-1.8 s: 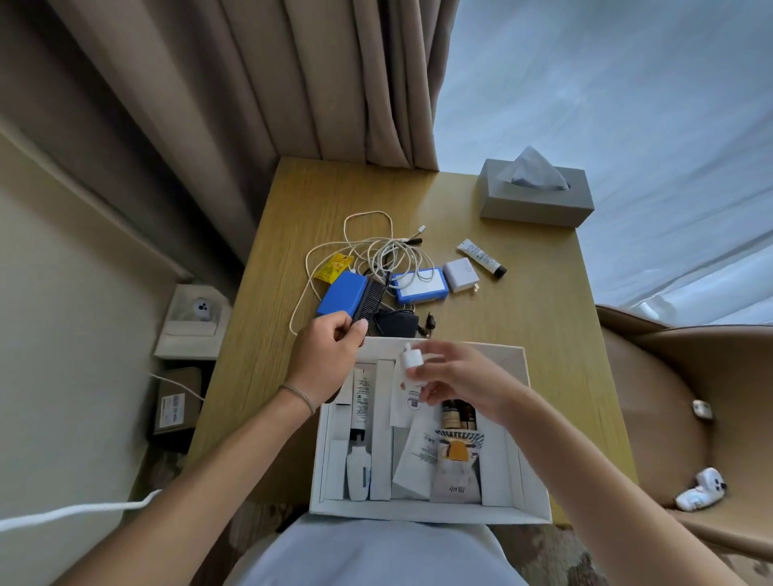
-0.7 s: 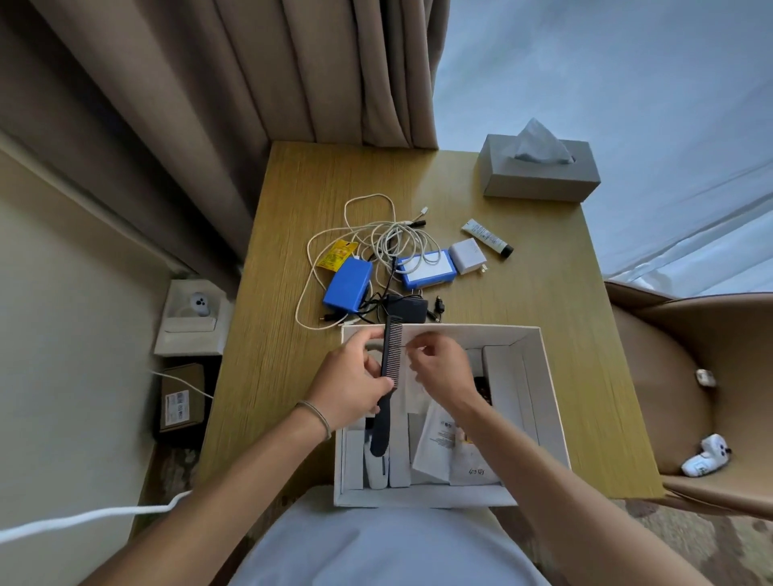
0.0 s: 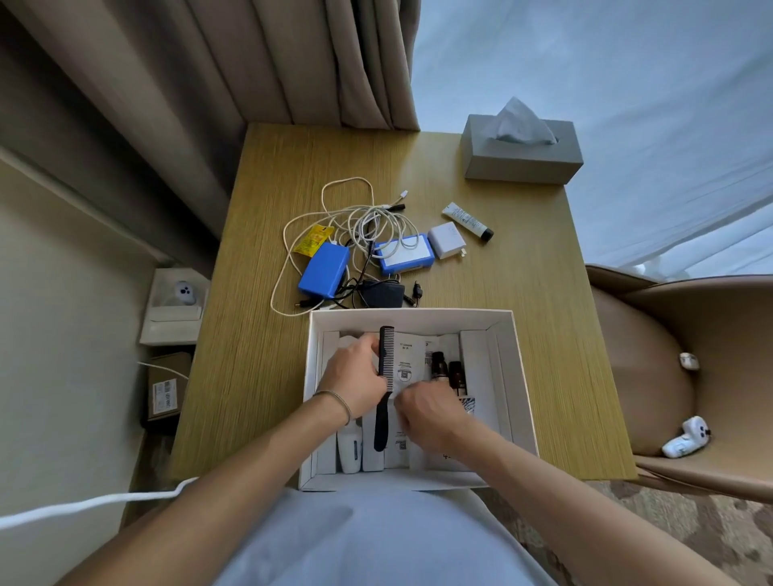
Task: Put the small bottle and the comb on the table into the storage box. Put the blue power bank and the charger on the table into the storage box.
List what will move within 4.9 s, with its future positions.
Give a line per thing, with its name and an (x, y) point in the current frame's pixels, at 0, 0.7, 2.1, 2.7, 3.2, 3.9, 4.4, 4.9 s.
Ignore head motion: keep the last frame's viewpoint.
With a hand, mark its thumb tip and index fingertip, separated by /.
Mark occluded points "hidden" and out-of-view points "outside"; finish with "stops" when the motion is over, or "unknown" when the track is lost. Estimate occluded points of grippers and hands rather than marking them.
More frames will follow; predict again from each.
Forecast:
black comb: (384, 387) (401, 407) (407, 396) stops
plain blue power bank: (324, 269) (324, 269) (331, 256) (320, 243) (313, 247) (306, 250) (308, 262) (311, 265)
blue power bank with white label: (403, 253) (403, 253) (403, 253) (403, 253) (403, 253) (422, 225) (432, 211) (464, 184)
flat white sachet: (408, 372) (403, 356) stops
left hand: (386, 378)/(386, 349) (402, 401)/(405, 367) (343, 273)/(311, 237) (331, 251)/(303, 231) (321, 243)/(296, 232) (314, 246)/(290, 233) (315, 254)/(290, 244) (317, 258)/(292, 245)
right hand: (417, 411)/(412, 412) (449, 374)/(434, 376) (430, 252)/(419, 256) (421, 256)/(408, 249) (411, 265)/(390, 211) (429, 239)/(414, 222) (428, 214)/(427, 208) (463, 183)/(452, 186)

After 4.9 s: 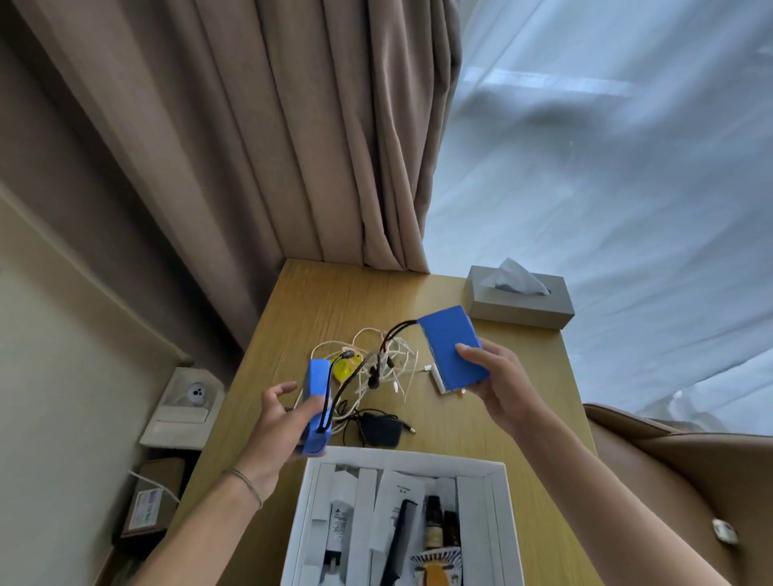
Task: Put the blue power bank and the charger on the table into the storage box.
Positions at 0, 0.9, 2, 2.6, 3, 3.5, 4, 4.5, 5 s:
plain blue power bank: (316, 405) (284, 452) (284, 481) (289, 482) (282, 480) (288, 482) (336, 485) (339, 487) (382, 495)
blue power bank with white label: (454, 348) (429, 550) outside outside outside outside outside stops
left hand: (323, 400)/(303, 384) (300, 469)/(299, 438) (298, 506)/(299, 467) (303, 503)/(298, 469) (291, 505)/(294, 468) (300, 505)/(300, 470) (349, 524)/(341, 464) (350, 527)/(347, 461) (383, 541)/(390, 468)
right hand: (453, 348)/(445, 346) (432, 530)/(425, 472) (402, 559)/(387, 512) (409, 544)/(413, 530) outside/(407, 554) (377, 563)/(403, 555) (454, 476)/(447, 473) (407, 500)/(409, 528) (406, 488)/(403, 489)

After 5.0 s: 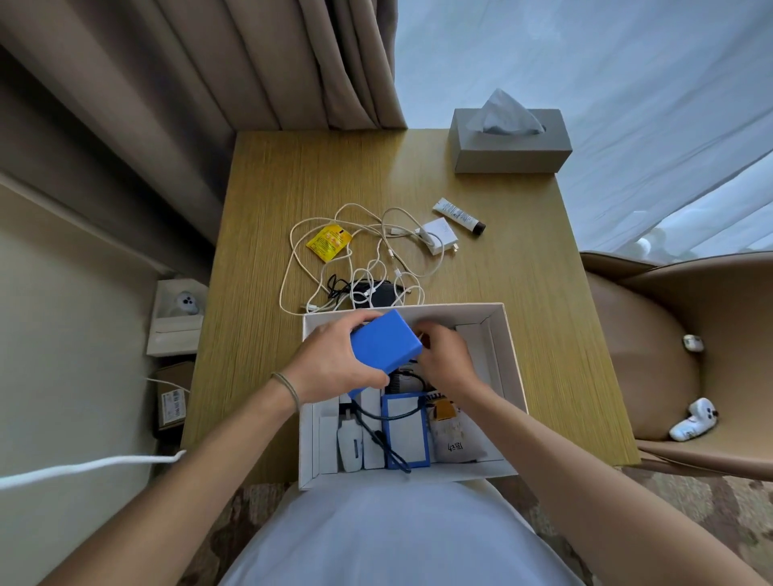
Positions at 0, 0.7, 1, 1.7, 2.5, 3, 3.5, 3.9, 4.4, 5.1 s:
plain blue power bank: (384, 346) (424, 345) stops
white charger block: (438, 234) (438, 234) (438, 234) (438, 234) (438, 234) (438, 234) (432, 236) (463, 224) (524, 224) (527, 244)
white tube with black cap: (459, 216) (459, 216) (459, 216) (459, 216) (459, 216) (459, 216) (459, 216) (459, 216) (463, 217) (493, 211)
left hand: (390, 381)/(389, 320) (414, 369)/(422, 319) (412, 361)/(419, 334) (410, 358)/(407, 370) (409, 376)/(410, 377) (396, 275)/(403, 267) (411, 248)/(417, 241) (437, 225)/(444, 220) (462, 219)/(472, 208) (493, 207)/(494, 203)
right hand: (407, 341)/(404, 343) (433, 351)/(436, 331) (447, 356)/(438, 349) (428, 379)/(430, 387) (427, 397)/(429, 401) (470, 259)/(457, 243) (433, 244)/(439, 220) (463, 220)/(468, 223) (542, 204)/(514, 221) (546, 222)/(517, 232)

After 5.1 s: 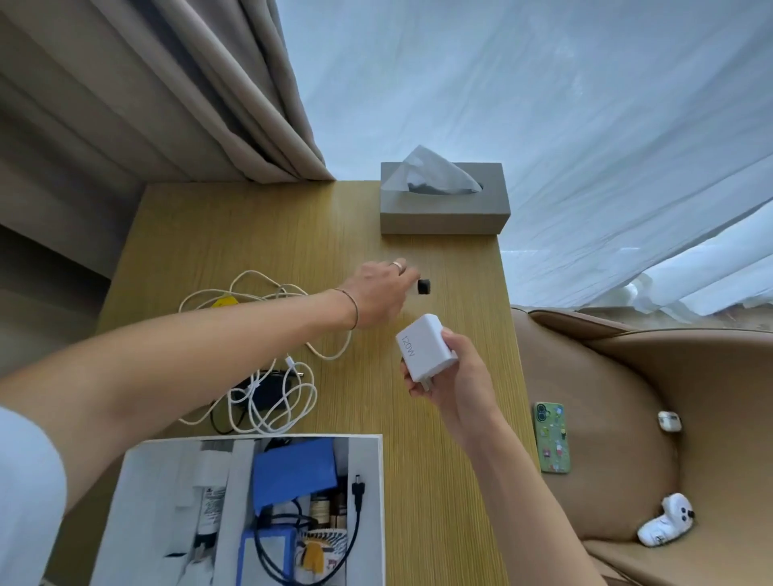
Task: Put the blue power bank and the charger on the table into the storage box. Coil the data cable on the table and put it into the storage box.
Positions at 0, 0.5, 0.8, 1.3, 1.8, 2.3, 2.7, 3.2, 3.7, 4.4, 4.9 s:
white charger block: (425, 347) (372, 398) (305, 476) (327, 478) (336, 472) (329, 521) (339, 511) stops
white tube with black cap: (412, 285) (343, 298) (238, 360) (162, 461) (193, 526) (219, 521) (182, 521) stops
yellow tea bag packet: (225, 302) (225, 302) (225, 302) (225, 302) (225, 302) (225, 302) (225, 302) (225, 302) (234, 313) (188, 315) (132, 405)
black power adapter with cord: (268, 390) (268, 390) (268, 390) (268, 390) (268, 390) (268, 390) (268, 390) (268, 390) (268, 390) (268, 390) (249, 385)
left hand: (401, 288)/(405, 282) (354, 300)/(346, 305) (253, 358)/(250, 373) (184, 468)/(183, 456) (223, 500)/(226, 467) (234, 486)/(245, 448) (204, 444)/(215, 437) (181, 343)/(194, 337) (237, 329)/(224, 301) (181, 316)/(189, 306) (134, 396)/(133, 372)
right hand: (435, 331)/(411, 334) (372, 390)/(355, 379) (279, 480)/(298, 440) (319, 479)/(335, 478) (325, 472)/(346, 462) (317, 462)/(332, 474) (300, 425)/(308, 440) (268, 348)/(265, 354) (279, 360)/(276, 368) (270, 386)/(270, 361) (245, 404)/(263, 379)

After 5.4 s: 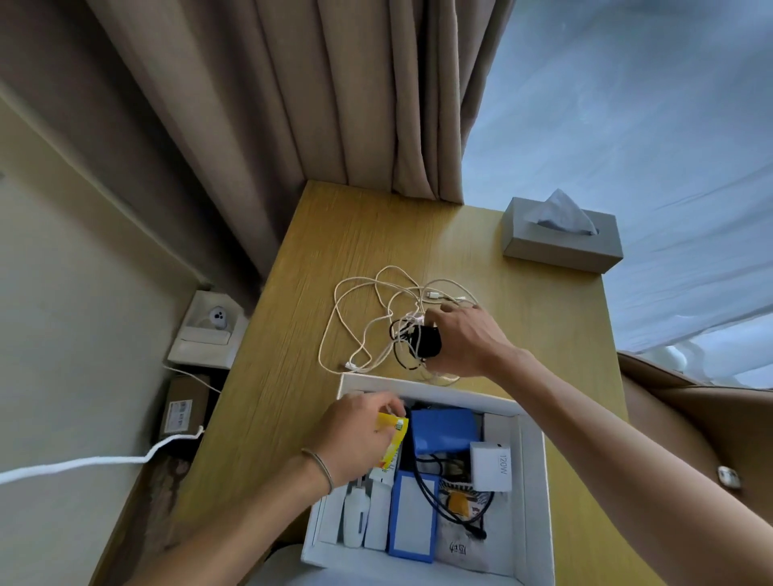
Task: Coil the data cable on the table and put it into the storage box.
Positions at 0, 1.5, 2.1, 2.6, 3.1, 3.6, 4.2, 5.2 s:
yellow tea bag packet: (390, 439) (378, 457) stops
black power adapter with cord: (423, 341) (443, 245) (448, 373) (458, 477) (446, 513) (453, 492) stops
white data cable: (393, 296) (393, 296) (393, 296) (393, 296) (393, 296) (393, 296) (408, 302) (437, 268)
left hand: (391, 424)/(403, 414) (449, 263)/(448, 239) (438, 400)/(441, 378) (374, 391)/(388, 391) (384, 388)/(398, 388) (423, 336)/(430, 340) (422, 335)/(419, 334) (454, 255)/(456, 268)
right hand: (425, 360)/(429, 333) (464, 321)/(470, 283) (441, 390)/(441, 344) (457, 488)/(451, 454) (444, 513)/(438, 473) (488, 373)/(476, 369) (494, 347)/(483, 346) (439, 295)/(433, 284)

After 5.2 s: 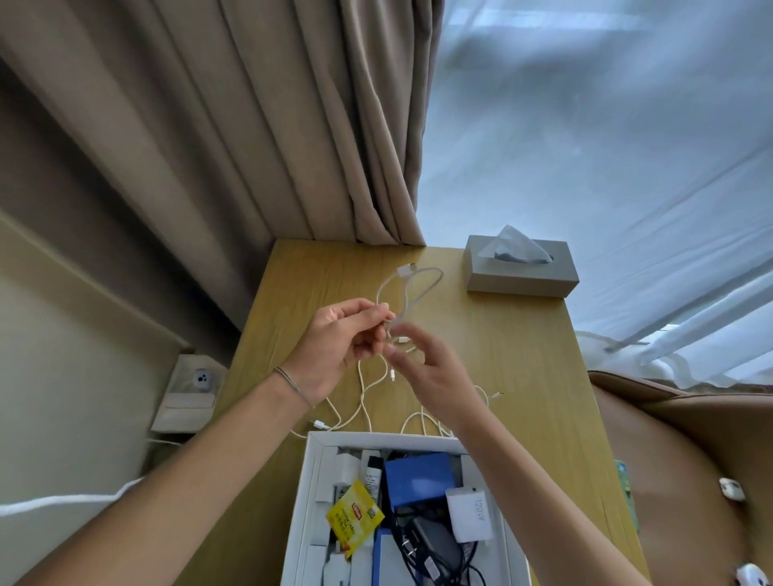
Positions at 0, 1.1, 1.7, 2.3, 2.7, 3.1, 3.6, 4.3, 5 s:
white data cable: (389, 317) (284, 392) (294, 385) (260, 408) (307, 405) (242, 385) (308, 418) (226, 405) (274, 407)
left hand: (388, 310)/(392, 322) (228, 332)/(258, 350) (333, 352)/(328, 395) (288, 381)/(286, 419) (330, 353)/(339, 379) (236, 325)/(219, 353) (336, 375)/(367, 387) (232, 349)/(205, 381) (272, 346)/(266, 374)
right hand: (383, 347)/(379, 337) (427, 337)/(428, 361) (328, 383)/(330, 405) (447, 350)/(444, 375) (329, 400)/(329, 414) (416, 383)/(419, 407) (364, 362)/(360, 386) (419, 353)/(426, 376) (332, 422)/(340, 446)

